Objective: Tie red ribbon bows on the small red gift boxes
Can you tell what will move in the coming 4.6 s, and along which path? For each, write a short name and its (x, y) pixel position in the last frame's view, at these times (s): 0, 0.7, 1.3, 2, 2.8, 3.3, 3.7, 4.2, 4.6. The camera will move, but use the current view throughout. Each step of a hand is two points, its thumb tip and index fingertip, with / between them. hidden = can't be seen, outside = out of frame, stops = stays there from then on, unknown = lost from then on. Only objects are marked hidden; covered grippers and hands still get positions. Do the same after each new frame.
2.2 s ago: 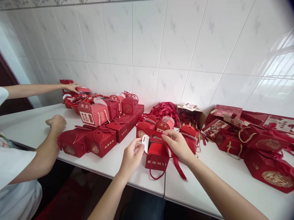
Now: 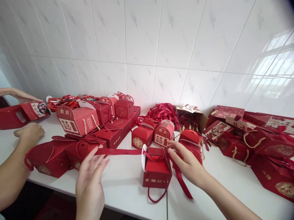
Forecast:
small red gift box with red cord handles: (157, 169) (161, 176) (158, 187) (162, 184) (161, 185) (161, 185) (161, 185) (162, 186) (167, 195)
red satin ribbon: (133, 152) (170, 175) (158, 159) (156, 167) (147, 167) (151, 162) (159, 166) (163, 167) (168, 168)
left hand: (107, 158)/(98, 148) (157, 167)/(146, 174) (141, 153)/(131, 160) (123, 167)/(126, 171) (136, 189)/(142, 171) (135, 158)/(140, 156) (127, 169)/(132, 161) (122, 166)/(123, 160) (134, 141)/(134, 138)
right hand: (169, 150)/(165, 144) (170, 183)/(179, 177) (186, 160)/(196, 167) (189, 170)/(196, 176) (192, 178)/(200, 189) (181, 188)/(177, 164) (189, 163)/(189, 169) (197, 167)/(192, 175) (205, 141)/(194, 139)

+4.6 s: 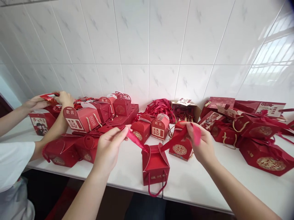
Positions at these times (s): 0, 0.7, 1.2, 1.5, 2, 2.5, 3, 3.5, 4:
red satin ribbon: (158, 150) (160, 143) (160, 145) (162, 144) (156, 118) (151, 125) (157, 152) (156, 152) (157, 155)
left hand: (128, 129)/(128, 127) (144, 104)/(147, 104) (143, 100)/(148, 102) (143, 98)/(149, 104) (161, 122)/(160, 120) (152, 119)/(156, 117) (116, 150)/(119, 149) (151, 152)/(147, 151) (142, 158)/(140, 163)
right hand: (186, 125)/(179, 125) (171, 103)/(167, 108) (176, 102)/(170, 105) (176, 100)/(171, 104) (160, 117)/(154, 120) (165, 128)/(153, 123) (209, 149)/(205, 153) (166, 151)/(170, 154) (176, 156)/(179, 164)

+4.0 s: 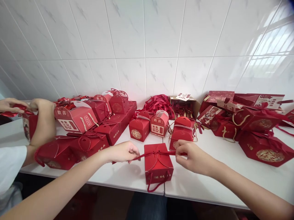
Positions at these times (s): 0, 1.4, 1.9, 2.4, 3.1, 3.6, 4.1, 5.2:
small red gift box with red cord handles: (158, 163) (157, 164) (156, 162) (153, 161) (152, 162) (179, 143) hidden (252, 88)
red satin ribbon: (157, 153) (159, 146) (155, 147) (151, 147) (151, 148) (178, 128) (257, 77) (257, 77)
small red gift box with gold rope handles: (181, 138) (181, 138) (181, 138) (181, 138) (181, 138) (181, 138) (181, 138) (170, 143)
small red gift box with gold emblem: (139, 130) (139, 130) (139, 130) (139, 130) (139, 130) (139, 130) (140, 127) (134, 125)
left hand: (142, 158)/(140, 163) (159, 149)/(165, 150) (145, 148)/(147, 151) (150, 146)/(145, 152) (147, 148)/(144, 152) (141, 136)/(141, 128) (143, 130)/(137, 119) (135, 127)/(128, 117)
right hand: (176, 154)/(180, 162) (162, 153)/(169, 153) (166, 151)/(170, 151) (168, 151)/(171, 154) (169, 155)/(167, 151) (195, 140)/(191, 113) (193, 119)/(193, 102) (177, 124)/(178, 127)

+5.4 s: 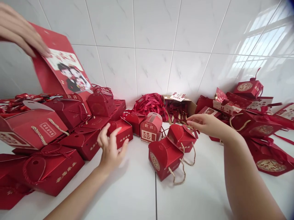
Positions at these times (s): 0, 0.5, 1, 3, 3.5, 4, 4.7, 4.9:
small red gift box with gold rope handles: (165, 158) (165, 158) (165, 158) (165, 158) (165, 158) (170, 156) (152, 193) (153, 193)
red satin ribbon: hidden hidden (167, 117) hidden outside (281, 193) (193, 207) (194, 207)
left hand: (127, 140)/(122, 129) (142, 155)/(146, 145) (139, 155)/(144, 145) unknown
right hand: (188, 123)/(187, 124) (177, 114)/(174, 114) (158, 109)/(160, 110) unknown

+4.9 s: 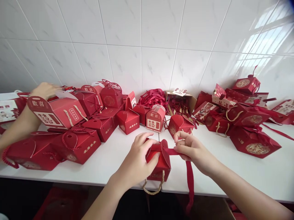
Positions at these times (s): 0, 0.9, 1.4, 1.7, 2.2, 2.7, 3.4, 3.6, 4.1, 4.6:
red satin ribbon: (187, 162) (183, 162) (167, 155) (167, 160) (166, 167) (167, 168) (154, 153) (159, 152) (158, 147) (157, 152)
left hand: (156, 153)/(160, 146) (158, 147)/(163, 149) (151, 128)/(154, 127) (147, 151)/(147, 145) (140, 145)/(140, 143) (142, 145)/(141, 140) (123, 146)/(119, 148) (142, 138)/(140, 143) (141, 140)/(130, 148) (143, 149)/(128, 153)
right hand: (174, 148)/(177, 144) (168, 142)/(172, 141) (159, 137)/(157, 139) unknown

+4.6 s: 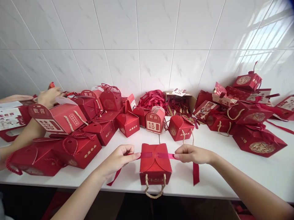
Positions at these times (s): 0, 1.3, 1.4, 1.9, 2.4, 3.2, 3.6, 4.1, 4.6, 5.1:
small red gift box with gold rope handles: (155, 163) (157, 163) (158, 163) (157, 166) (157, 168) (155, 171) (152, 170) (152, 170) (152, 170) (154, 165)
red satin ribbon: (156, 155) (155, 149) (154, 149) (154, 149) (153, 154) (152, 155) (151, 106) (144, 122) (144, 124) (154, 140)
left hand: (142, 153)/(128, 157) (124, 156)/(124, 155) (118, 154)/(121, 151) (113, 128)/(119, 127) (134, 114)/(133, 112) (139, 100)/(144, 103) (149, 106)/(149, 121) (139, 115)/(141, 110) (137, 109)/(141, 110) (112, 137)/(114, 126)
right hand: (175, 156)/(188, 159) (181, 142)/(183, 145) (182, 142)/(182, 145) (182, 126)/(178, 125) (171, 120)/(170, 116) (169, 101)/(166, 108) (155, 103)/(157, 112) (155, 124)/(147, 126) (163, 123)/(150, 125) (193, 134)/(191, 134)

